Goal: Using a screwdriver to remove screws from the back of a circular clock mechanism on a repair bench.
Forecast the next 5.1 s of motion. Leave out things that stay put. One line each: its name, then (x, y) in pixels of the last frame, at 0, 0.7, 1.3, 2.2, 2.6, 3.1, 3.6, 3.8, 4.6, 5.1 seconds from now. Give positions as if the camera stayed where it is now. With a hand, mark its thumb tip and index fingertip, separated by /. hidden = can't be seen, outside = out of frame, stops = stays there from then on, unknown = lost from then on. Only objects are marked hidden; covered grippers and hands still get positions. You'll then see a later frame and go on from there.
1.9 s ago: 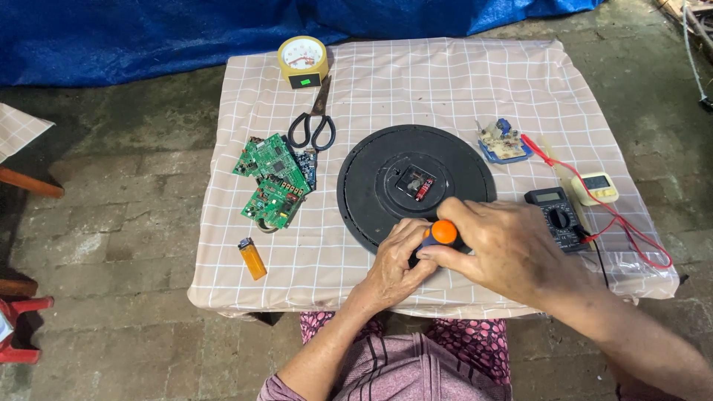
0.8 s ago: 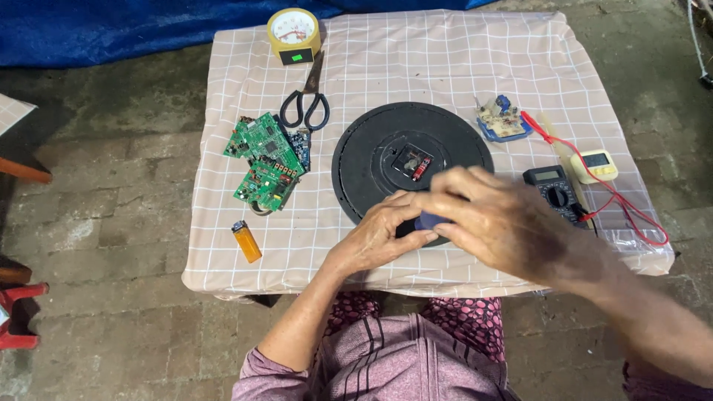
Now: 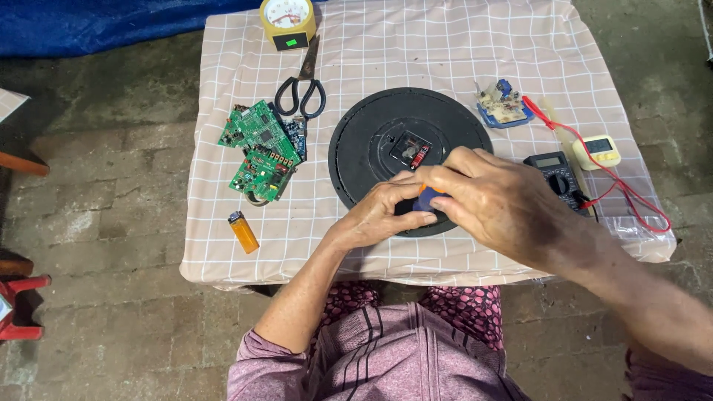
left hand: (434, 219)/(445, 201) (448, 220)/(430, 201) (443, 214)/(444, 196) (442, 213)/(439, 197) (442, 215)/(446, 193) (442, 219)/(437, 201) (447, 217)/(438, 208) (440, 214)/(433, 207) (443, 216)/(438, 201) (444, 220)/(440, 209)
right hand: (437, 200)/(422, 179) (438, 198)/(458, 173) (444, 195)/(442, 178) (443, 205)/(425, 183) (444, 209)/(426, 189) (442, 214)/(436, 183) (434, 214)/(439, 184) (431, 206)/(428, 190) (438, 202)/(441, 186) (434, 213)/(432, 198)

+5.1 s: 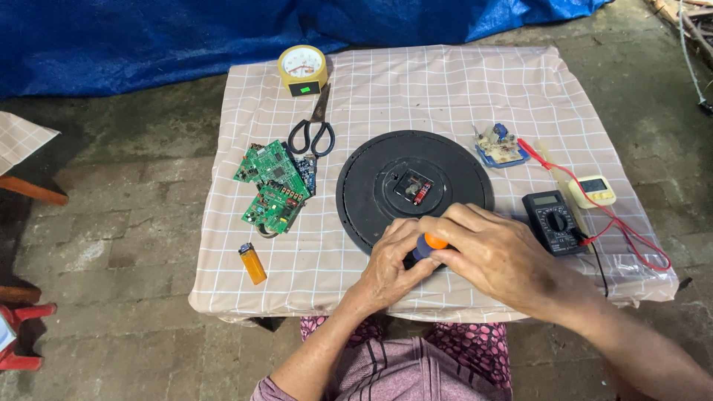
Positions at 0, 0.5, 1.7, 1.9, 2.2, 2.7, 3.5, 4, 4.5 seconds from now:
blue and orange screwdriver: (424, 246) (426, 241) (516, 216) (505, 219) (498, 225) (492, 222) (485, 240) stops
left hand: (441, 257)/(437, 247) (439, 254)/(439, 237) (346, 211)/(328, 204) (346, 211)/(328, 204) (340, 206)/(326, 201) (341, 202)/(328, 196) (337, 202)/(331, 199) (342, 205)/(329, 199) (330, 208)/(331, 210)
right hand: (430, 250)/(428, 236) (434, 252)/(418, 221) (536, 249)/(542, 236) (520, 253)/(530, 236) (513, 262)/(522, 244) (499, 233)/(506, 221) (478, 188)/(486, 189) stops

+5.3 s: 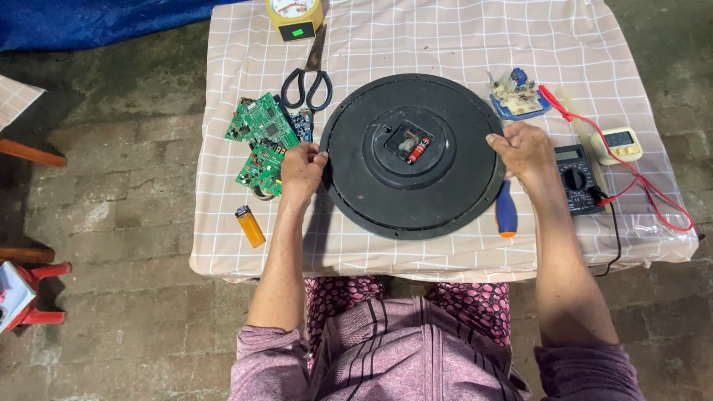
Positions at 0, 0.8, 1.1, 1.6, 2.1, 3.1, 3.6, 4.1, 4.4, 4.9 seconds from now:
left hand: (324, 156)/(323, 155) (319, 148)/(319, 144) (320, 149)/(319, 144) (324, 155)/(324, 151) (331, 155)/(329, 138) (341, 133)/(339, 114) (342, 141)/(340, 116) stops
right hand: (492, 137)/(504, 135) (489, 141)/(497, 137) (488, 141)/(493, 140) (491, 147)/(491, 147) (497, 147)/(496, 150) (509, 147)/(504, 148) (510, 143)/(504, 144) (503, 142)/(511, 131) (364, 270)/(350, 259) (321, 198)/(326, 185)

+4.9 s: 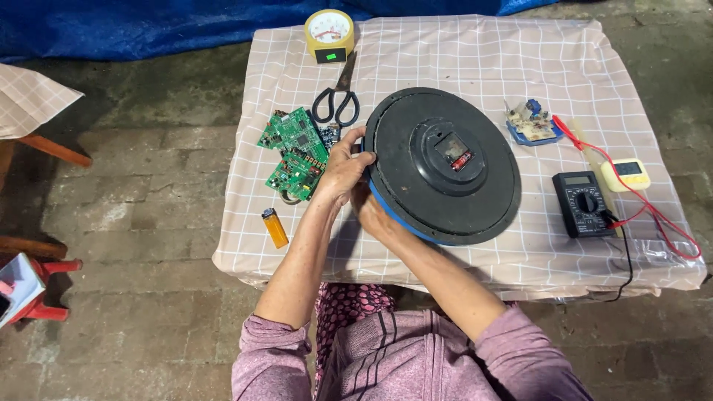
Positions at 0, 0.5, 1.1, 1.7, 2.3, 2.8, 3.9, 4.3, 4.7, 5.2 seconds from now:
blue and orange screwdriver: hidden (372, 245) (488, 210) (454, 204) (439, 197) (433, 201) stops
left hand: (374, 156)/(375, 131) (368, 162)/(366, 140) (363, 167)/(354, 146) (362, 170)/(354, 149) (372, 165)/(367, 143) (434, 217)/(430, 196) (429, 222)/(435, 201) (428, 222)/(436, 207) (424, 216)/(436, 195) (426, 218)/(440, 204)
right hand: (344, 208)/(349, 197) (377, 288)/(371, 276) (518, 207)/(523, 191) (464, 198)/(463, 176) (434, 195)/(426, 171) (443, 204)/(423, 174) (426, 196)/(445, 190) (431, 200)/(440, 186) (429, 193)/(450, 182) (429, 207)/(434, 173)

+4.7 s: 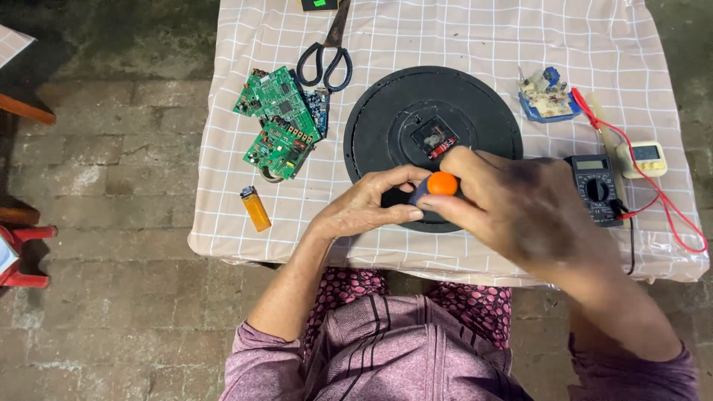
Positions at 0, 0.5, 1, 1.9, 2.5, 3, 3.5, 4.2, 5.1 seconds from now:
blue and orange screwdriver: (426, 190) (430, 194) (437, 196) (408, 189) (427, 181) (451, 201) (443, 222) (429, 208) (430, 186)
left hand: (420, 213)/(435, 187) (422, 217)/(438, 198) (432, 217)/(441, 204) (406, 202)/(426, 160) (424, 206)/(460, 206) (468, 220)/(468, 186) (429, 220)/(435, 215) (415, 218)/(421, 213) (438, 213)/(431, 187)
right hand: (428, 192)/(454, 181) (426, 208)/(435, 168) (458, 201)/(454, 150) (479, 187)/(480, 179) (502, 181)/(507, 169) (481, 211)/(454, 181) (455, 239)/(446, 205) (464, 227)/(431, 199) (433, 207)/(424, 190)

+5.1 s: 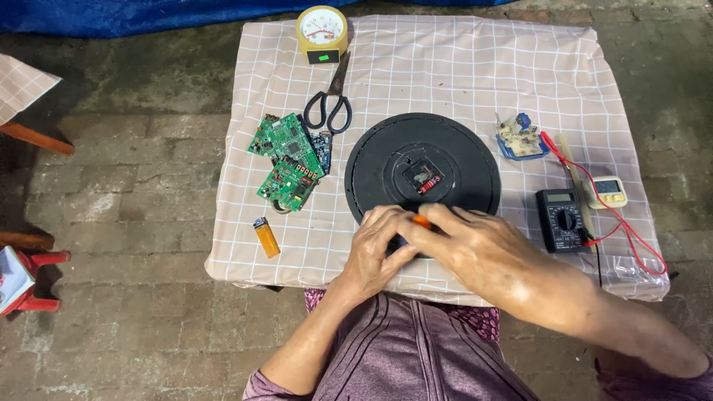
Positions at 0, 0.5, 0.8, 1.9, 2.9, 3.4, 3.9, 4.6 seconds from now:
blue and orange screwdriver: (414, 226) (409, 229) (404, 238) (421, 228) (416, 225) (409, 232) (386, 233) (403, 224)
left hand: (421, 247)/(416, 225) (417, 243)/(410, 237) (420, 248)/(417, 240) (421, 245)/(415, 247) (421, 247)/(420, 246) (424, 250)/(418, 244) (409, 242)/(411, 240) (422, 234)/(421, 233)
right hand: (416, 244)/(409, 231) (404, 239)/(425, 229) (407, 244)/(422, 234) (413, 240)/(444, 228) (408, 255)/(410, 235) (399, 248)/(415, 226) (425, 253)/(431, 219) (429, 251)/(429, 240)

